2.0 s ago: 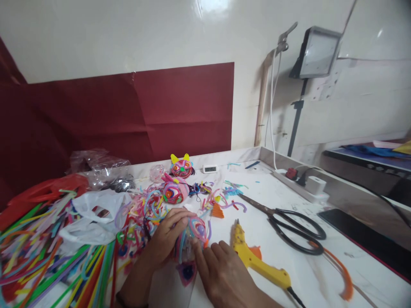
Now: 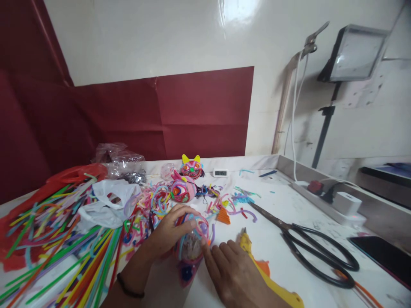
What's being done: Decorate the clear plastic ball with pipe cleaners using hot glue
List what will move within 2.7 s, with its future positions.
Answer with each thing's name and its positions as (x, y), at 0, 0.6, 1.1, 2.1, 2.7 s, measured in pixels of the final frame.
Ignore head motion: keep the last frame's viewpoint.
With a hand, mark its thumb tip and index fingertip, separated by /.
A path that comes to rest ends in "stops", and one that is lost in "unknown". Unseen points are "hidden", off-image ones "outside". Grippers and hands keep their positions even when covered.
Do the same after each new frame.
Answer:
clear plastic ball decorated with pipe cleaners: (191, 240) (193, 238) (191, 239) (198, 244) (201, 242)
left hand: (194, 221)/(199, 217) (193, 219)/(200, 214) (192, 220)/(200, 214) (195, 231)/(204, 213) (201, 227)/(211, 218)
right hand: (211, 257)/(201, 243) (211, 255)/(200, 243) (211, 251)/(201, 240) (223, 251)/(208, 239) (221, 250)/(209, 236)

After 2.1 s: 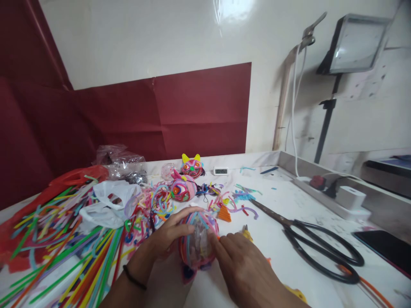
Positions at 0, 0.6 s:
left hand: (195, 229)/(204, 211) (200, 225)/(211, 216)

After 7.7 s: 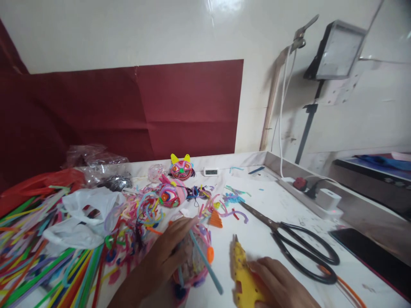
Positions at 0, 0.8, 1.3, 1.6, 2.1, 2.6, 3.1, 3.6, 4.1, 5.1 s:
light blue pipe cleaner: (206, 262) (200, 240) (202, 239) (203, 238) (205, 238) (205, 238) (203, 238) (204, 238) (209, 241) (214, 275)
left hand: (190, 248)/(196, 221) (191, 248)/(198, 220) (192, 249)/(202, 228) (192, 247)/(204, 231) (191, 247)/(203, 230) (191, 246)/(204, 230) (194, 250)/(205, 239) (194, 251)/(205, 241) stops

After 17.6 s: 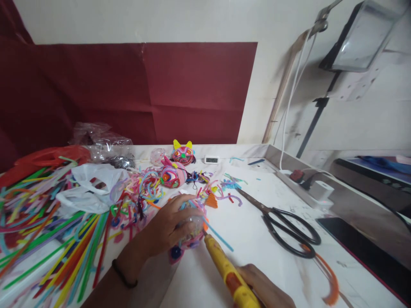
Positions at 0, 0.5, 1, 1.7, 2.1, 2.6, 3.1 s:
light blue pipe cleaner: (218, 235) (218, 235) (215, 234) (204, 228) (203, 234) (199, 222) (199, 223)

